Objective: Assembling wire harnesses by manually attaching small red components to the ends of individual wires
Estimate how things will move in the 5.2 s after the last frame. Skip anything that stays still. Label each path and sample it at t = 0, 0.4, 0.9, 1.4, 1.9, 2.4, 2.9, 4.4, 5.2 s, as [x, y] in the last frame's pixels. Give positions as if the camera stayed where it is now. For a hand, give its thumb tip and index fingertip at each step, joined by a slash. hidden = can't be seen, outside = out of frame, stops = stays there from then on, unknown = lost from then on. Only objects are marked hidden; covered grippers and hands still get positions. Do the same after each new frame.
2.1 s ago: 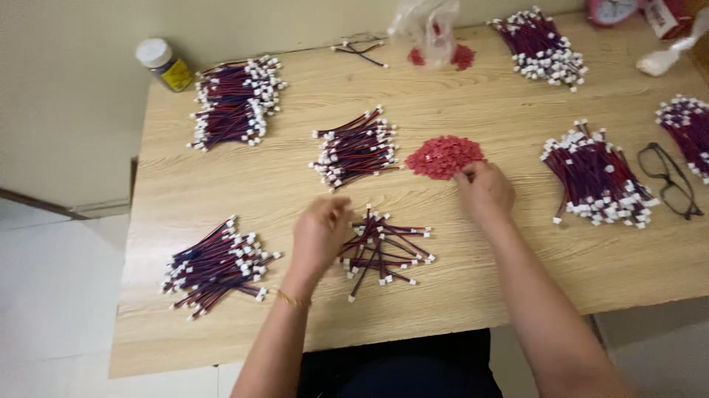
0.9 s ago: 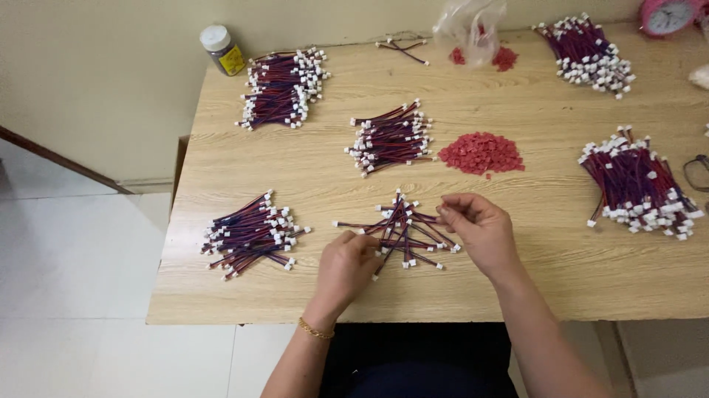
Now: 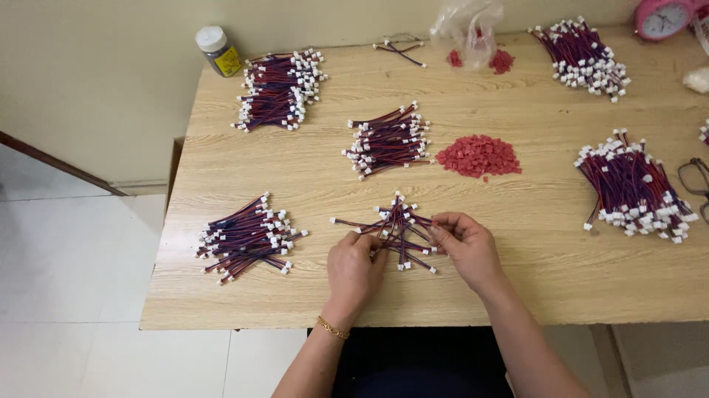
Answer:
red and blue wire with white connectors: [397, 248] [398, 242] [381, 215] [382, 226] [385, 229] [392, 240] [388, 162] [399, 176] [399, 176]
red and blue wire with white connectors: hidden hidden hidden hidden hidden hidden hidden [374, 210] [393, 222]
small red clip: [432, 224] [429, 223] [384, 216] [377, 229] [383, 232] hidden hidden hidden hidden
left hand: [385, 252]/[379, 247] [380, 247]/[376, 243] [374, 212]/[367, 201] [371, 225]/[369, 213] [379, 229]/[374, 214] [391, 248]/[388, 226] [369, 163]/[363, 158] [362, 218]/[364, 213] [386, 225]/[382, 209]
right hand: [432, 228]/[434, 221] [428, 230]/[431, 221] [386, 217]/[384, 208] [380, 232]/[375, 225] [385, 236]/[377, 228] [392, 257]/[389, 250] [479, 181]/[487, 172] [420, 221]/[421, 210] [392, 234]/[389, 224]

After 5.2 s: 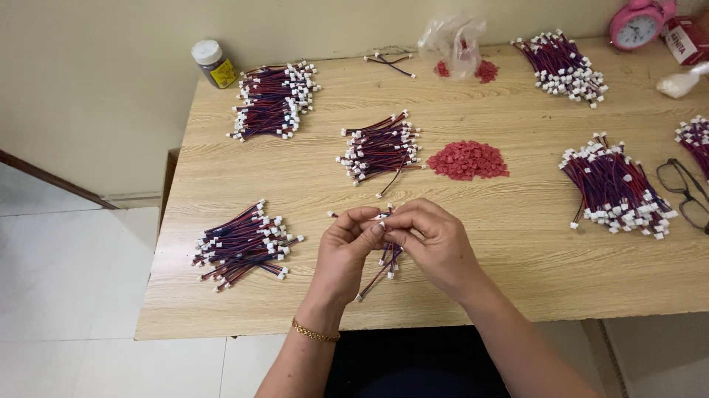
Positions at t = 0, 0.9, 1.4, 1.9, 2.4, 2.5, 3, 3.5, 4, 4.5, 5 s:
red and blue wire with white connectors: [387, 222] [388, 223] [394, 239] [383, 167] [383, 170] [377, 172] hidden hidden hidden hidden hidden
red and blue wire with white connectors: [376, 279] [376, 279] [376, 279] [376, 279] [376, 279] [376, 279] [378, 270] [363, 236] [393, 224] [388, 227] [390, 234]
small red clip: hidden hidden hidden hidden hidden hidden [481, 194] [429, 222] [395, 223] [385, 227] [387, 235]
left hand: [380, 227]/[376, 211] [383, 227]/[379, 213] [395, 249]/[394, 228] [370, 170]/[368, 160] [375, 189]/[366, 176] [361, 183]/[355, 173] [374, 294]/[363, 266] [356, 258]/[353, 255] [385, 230]/[384, 220] [378, 228]/[378, 217] [384, 235]/[381, 222]
right hand: [385, 233]/[383, 223] [388, 232]/[385, 219] [394, 250]/[392, 244] [464, 194]/[466, 179] [467, 180]/[474, 177] [471, 179]/[477, 178] [480, 203]/[484, 193] [429, 232]/[428, 220] [397, 225]/[391, 217] [387, 230]/[384, 222] [388, 241]/[382, 231]

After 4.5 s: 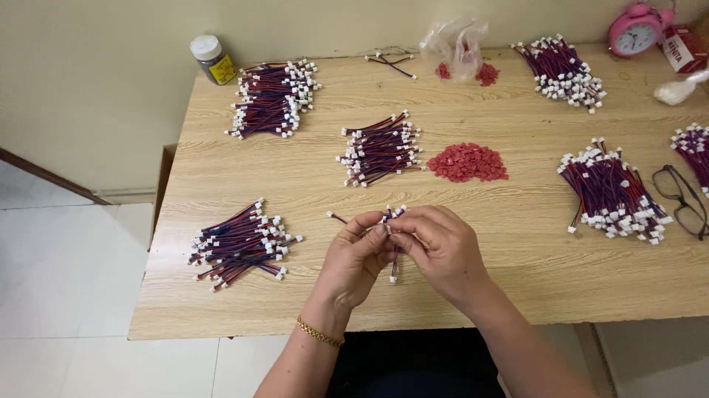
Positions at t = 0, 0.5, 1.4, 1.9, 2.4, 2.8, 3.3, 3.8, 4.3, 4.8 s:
red and blue wire with white connectors: [391, 229] [393, 235] [384, 169] hidden hidden hidden hidden hidden hidden hidden
red and blue wire with white connectors: hidden hidden hidden hidden [385, 239] [398, 206] [410, 223] [411, 223] [421, 225] [414, 227]
small red clip: hidden hidden hidden hidden [470, 179] [444, 205] [411, 223] [417, 222] [408, 224] [408, 227]
left hand: [381, 229]/[381, 218] [387, 236]/[384, 223] [368, 169]/[362, 160] [391, 234]/[378, 223] [366, 254]/[360, 250] [375, 225]/[370, 214] [395, 221]/[397, 213] [388, 219]/[391, 212] [387, 222]/[383, 205] [383, 222]/[381, 208]
right hand: [392, 232]/[389, 224] [393, 243]/[387, 233] [463, 192]/[468, 181] [463, 180]/[469, 176] [468, 185]/[475, 181] [446, 209]/[445, 202] [410, 232]/[411, 221] [419, 224]/[415, 217] [407, 230]/[406, 220] [410, 235]/[405, 221]

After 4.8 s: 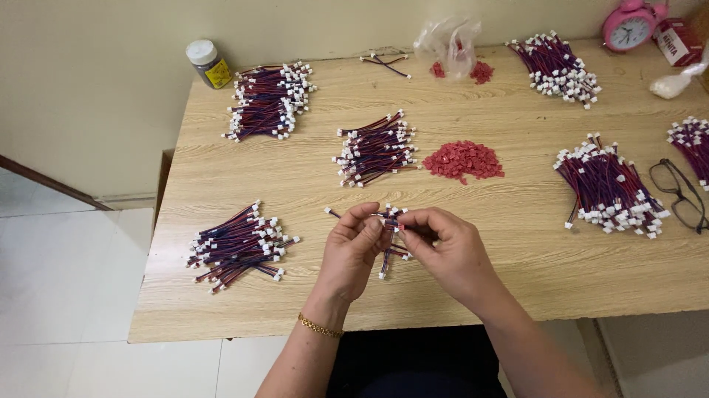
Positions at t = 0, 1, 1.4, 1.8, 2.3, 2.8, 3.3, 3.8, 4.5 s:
red and blue wire with white connectors: [408, 227] [419, 201] [411, 229] [409, 239] [404, 234] [394, 240] [396, 243] [410, 192] [387, 168]
small red clip: [401, 227] [398, 229] [397, 230] [393, 231] [393, 232] [387, 230] hidden hidden hidden
left hand: [378, 222]/[376, 208] [384, 231]/[389, 228] [386, 230]/[392, 230] [386, 230]/[392, 234] [386, 229]/[391, 234] [383, 229]/[389, 234] [388, 239]/[391, 243] [389, 186]/[388, 192] [396, 268]/[376, 248]
right hand: [404, 235]/[399, 221] [463, 193]/[470, 184] [401, 233]/[397, 225] [395, 234]/[395, 230] [395, 237]/[391, 223] [391, 236]/[387, 227] [398, 248]/[395, 240] [448, 188]/[445, 180] [467, 174]/[476, 177]

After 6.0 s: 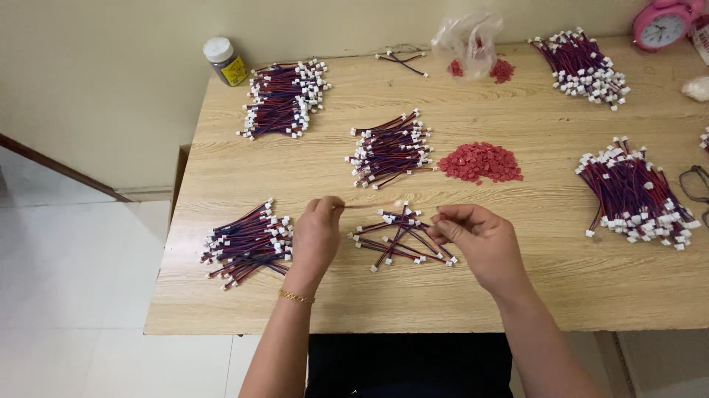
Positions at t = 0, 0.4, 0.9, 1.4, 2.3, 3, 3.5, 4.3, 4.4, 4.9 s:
red and blue wire with white connectors: [366, 206] [400, 221] [396, 235] [404, 241] [384, 167] hidden hidden hidden hidden hidden
red and blue wire with white connectors: hidden hidden hidden hidden hidden [375, 242] [378, 206] [404, 221] [403, 223] [401, 230]
small red clip: hidden hidden hidden hidden hidden hidden [461, 205] [405, 221] [401, 223] [397, 231]
left hand: [341, 209]/[342, 206] [392, 223]/[396, 222] [388, 228]/[387, 222] [395, 238]/[392, 221] [359, 169]/[355, 157] [354, 241]/[350, 231] [350, 228]/[349, 218] [386, 220]/[385, 211] [387, 223]/[383, 213] [391, 230]/[388, 220]
right hand: [439, 224]/[442, 210] [402, 228]/[403, 218] [395, 242]/[389, 234] [401, 255]/[395, 237] [473, 184]/[483, 178] [482, 182]/[490, 181] [466, 212]/[463, 198] [401, 223]/[405, 214] [400, 225]/[399, 217] [399, 237]/[396, 227]

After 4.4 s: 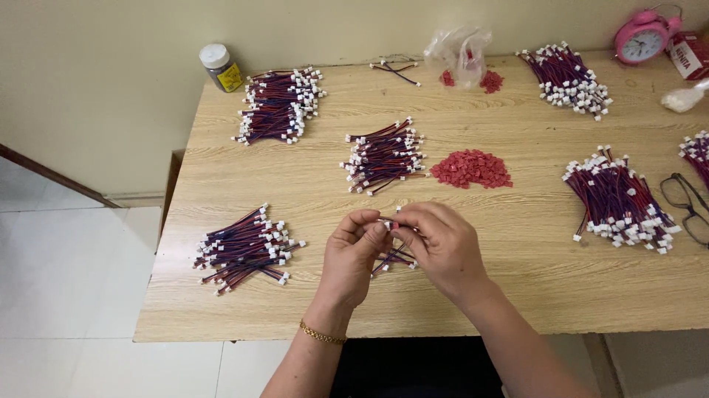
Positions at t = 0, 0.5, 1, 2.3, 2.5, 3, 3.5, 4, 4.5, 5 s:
red and blue wire with white connectors: [397, 226] [394, 232] [395, 237] [394, 243] [395, 238] [396, 238] [396, 245] [379, 186] [384, 191] [384, 191]
small red clip: [394, 226] [391, 233] [394, 240] [395, 247] [395, 241] [397, 243] hidden hidden hidden hidden
left hand: [381, 226]/[377, 217] [385, 232]/[381, 223] [390, 240]/[386, 228] [393, 247]/[395, 227] [388, 238]/[389, 219] [389, 242]/[389, 223] [398, 252]/[396, 227] [362, 180]/[360, 170] [378, 228]/[376, 221] [390, 249]/[383, 245]
right hand: [394, 227]/[393, 219] [393, 238]/[390, 229] [397, 244]/[395, 236] [397, 252]/[394, 247] [394, 247]/[393, 235] [398, 246]/[392, 238] [400, 254]/[394, 245] [461, 197]/[465, 185] [466, 184]/[472, 185] [479, 185]/[483, 186]

